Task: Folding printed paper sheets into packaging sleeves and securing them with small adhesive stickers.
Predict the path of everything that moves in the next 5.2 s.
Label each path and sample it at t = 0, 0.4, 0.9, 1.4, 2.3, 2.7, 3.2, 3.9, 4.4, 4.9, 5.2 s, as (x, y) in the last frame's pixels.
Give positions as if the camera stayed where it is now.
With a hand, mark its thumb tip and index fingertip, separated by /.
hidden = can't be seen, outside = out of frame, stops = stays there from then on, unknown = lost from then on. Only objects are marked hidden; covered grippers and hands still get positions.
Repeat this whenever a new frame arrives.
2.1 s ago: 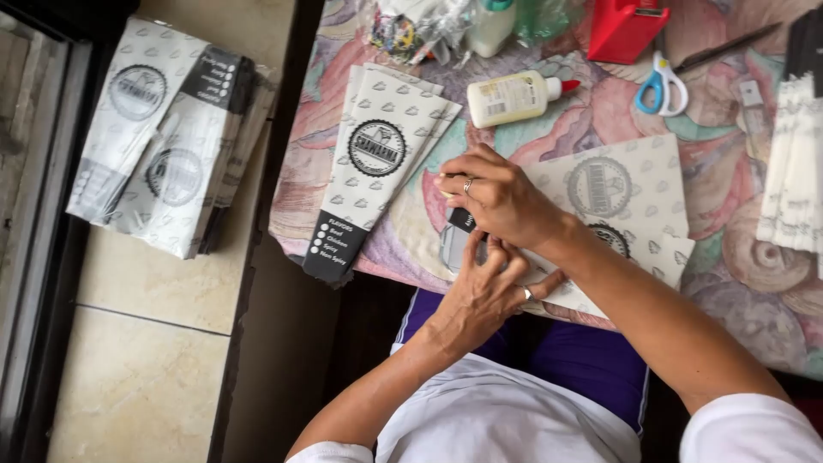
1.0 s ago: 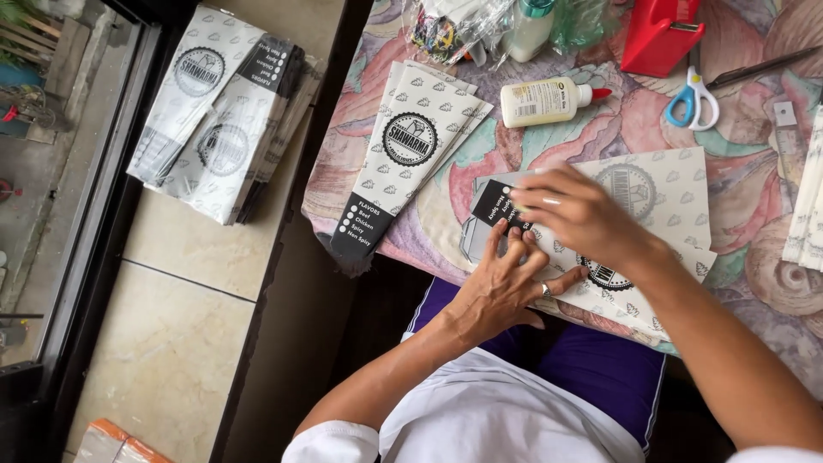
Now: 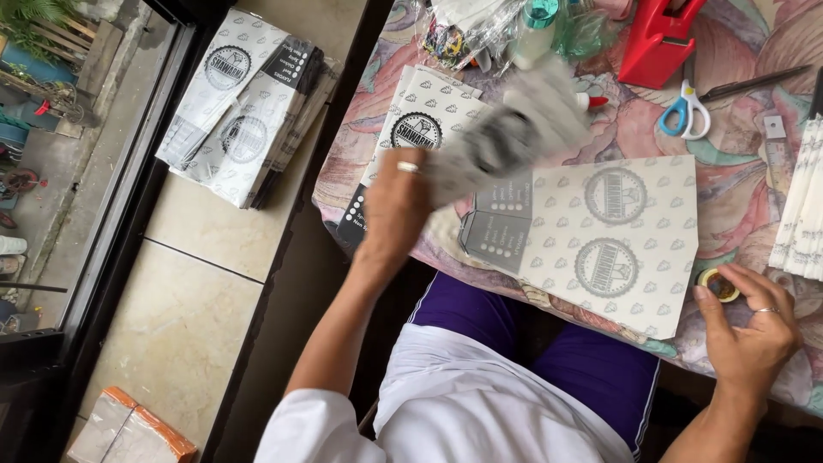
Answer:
folded shawarma paper sleeve: (482, 148) (404, 152) (403, 145) (403, 151) stops
small yellowish tape roll: (719, 284) (721, 285) (732, 288) stops
left hand: (428, 181)/(422, 156) (407, 206)/(367, 173) (400, 197)/(372, 177) (404, 202)/(374, 175) (404, 203)/(374, 175) (486, 242)/(480, 216) (524, 278)/(524, 270) stops
right hand: (701, 283)/(725, 268) (701, 281)/(727, 268) (720, 294)/(728, 272) (599, 305)/(608, 284) (600, 302)/(598, 288) (603, 294)/(604, 291) (603, 293)/(602, 297) (603, 295)/(603, 299) (595, 300)/(598, 294) (591, 287)/(593, 291) (591, 287)/(593, 291)

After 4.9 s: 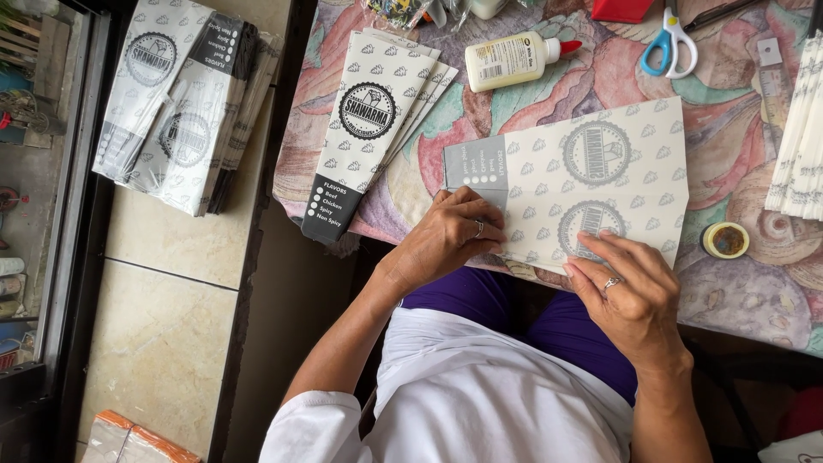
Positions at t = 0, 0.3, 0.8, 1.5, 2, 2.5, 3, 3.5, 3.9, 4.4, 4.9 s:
left hand: (504, 248)/(504, 241) (504, 249)/(505, 241) (504, 246)/(504, 240) (505, 249)/(505, 238) (501, 257)/(504, 240) (502, 254)/(505, 240) (505, 251)/(505, 240) (504, 240)/(498, 238) (494, 245)/(501, 238) (453, 232)/(460, 231) (458, 228)/(449, 227)
right hand: (573, 256)/(575, 260) (572, 256)/(575, 261) (558, 265)/(569, 261) (545, 262)/(555, 258) (548, 260)/(555, 258) (546, 263)/(555, 257) (544, 264)/(555, 254) (548, 256)/(559, 254) (505, 247)/(508, 248) (504, 247)/(503, 248) (508, 243)/(512, 246)

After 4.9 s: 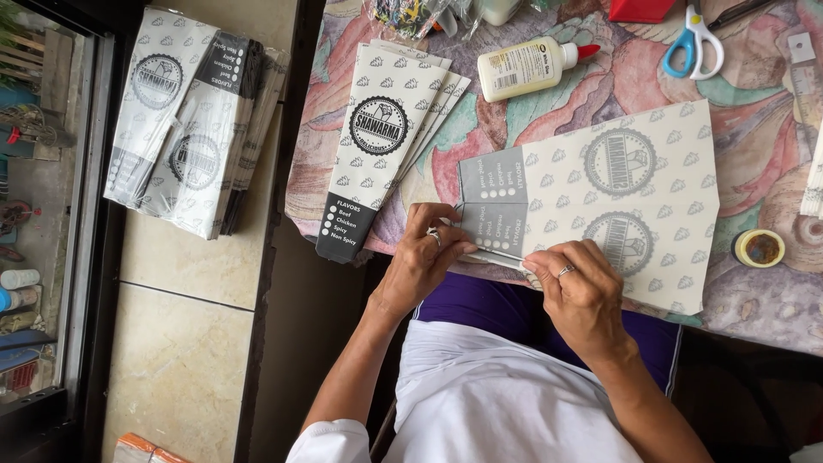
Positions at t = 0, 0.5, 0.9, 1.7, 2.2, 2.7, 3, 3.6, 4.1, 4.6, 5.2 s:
left hand: (475, 244)/(466, 242) (472, 246)/(459, 248) (473, 245)/(457, 248) (488, 259)/(498, 260) (487, 277)/(529, 263) (512, 292)/(537, 260) (505, 303)/(544, 264) (477, 265)/(553, 268) (485, 268)/(566, 266) (482, 263)/(579, 270) (483, 265)/(582, 271)
right hand: (528, 257)/(531, 260) (523, 253)/(529, 258) (528, 252)/(529, 258) (531, 248)/(530, 253) (562, 269)/(574, 268) (560, 260)/(573, 269) (572, 275)/(586, 270) (578, 267)/(591, 271) (609, 279)/(620, 283) (604, 272)/(618, 277) (633, 282)/(647, 287)

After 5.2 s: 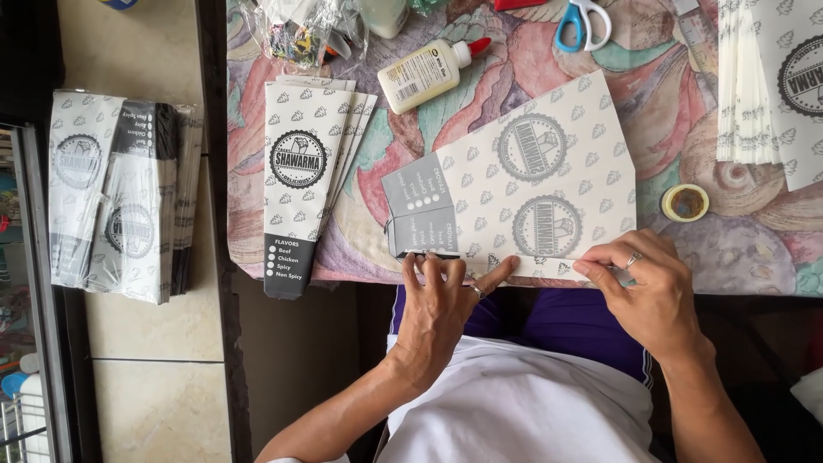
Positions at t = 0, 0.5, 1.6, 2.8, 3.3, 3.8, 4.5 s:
small yellowish tape roll: (685, 203) (685, 203) (624, 272) (472, 262) (456, 269) (454, 261) (413, 256)
left hand: (432, 273)/(519, 262) (427, 276)/(514, 260) (436, 282)/(515, 257) (451, 276)/(456, 252) (447, 276)/(443, 250) (452, 269)/(458, 253) (431, 264)/(412, 246)
right hand: (575, 262)/(588, 264) (600, 258)/(630, 257) (609, 285)/(620, 272) (459, 275)/(468, 262) (445, 282)/(456, 258) (450, 277)/(467, 244) (499, 269)/(493, 265)

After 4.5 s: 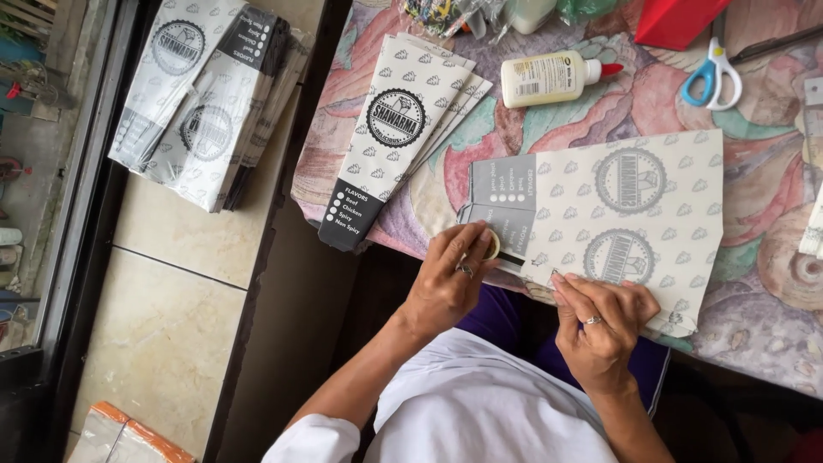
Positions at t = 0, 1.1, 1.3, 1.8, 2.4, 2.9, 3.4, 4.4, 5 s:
printed shawarma paper sheet: (595, 220) (595, 219) (597, 222) (596, 220) (596, 212) (612, 207) (599, 218) (593, 244) (598, 244)
small yellowish tape roll: (485, 244) (435, 210) (434, 203) stops
left hand: (495, 257)/(490, 234) (453, 231)/(469, 209) (481, 248)/(485, 243) (466, 247)/(462, 258) (529, 282)/(529, 269) (538, 281)/(527, 266) (548, 284)/(540, 244) (543, 279)/(533, 249) (504, 229)/(504, 233)
right hand: (558, 284)/(554, 278) (555, 287)/(553, 271) (558, 286)/(553, 271) (557, 277)/(562, 271) (562, 263)/(565, 264) (579, 236)/(577, 271) (610, 176)/(619, 174) (558, 256)/(561, 258) (557, 258)/(562, 258)

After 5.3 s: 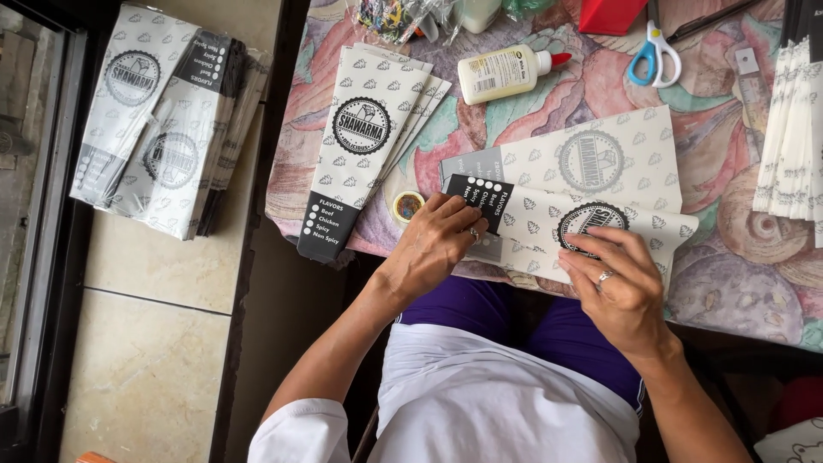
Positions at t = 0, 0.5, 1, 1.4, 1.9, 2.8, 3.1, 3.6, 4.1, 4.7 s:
small yellowish tape roll: (409, 206) (409, 206) (409, 206) (409, 206) (409, 206) (409, 206) (409, 206) (402, 207) (501, 198) (632, 213)
left hand: (479, 224)/(472, 237) (474, 223)/(481, 225) (486, 224)/(496, 223) (485, 226)/(495, 226) (486, 224)/(497, 231) (502, 252)/(516, 235) (540, 289)/(562, 251) (514, 275)/(516, 275) (510, 268)/(558, 259) (511, 261)/(561, 251)
right hand: (562, 256)/(560, 251) (605, 274)/(602, 274) (612, 261)/(611, 264) (614, 280)/(620, 284) (616, 278)/(616, 278) (602, 299)/(608, 288) (600, 289)/(610, 290) (404, 213)/(402, 218) (509, 204)/(489, 183) (638, 236)/(625, 206)

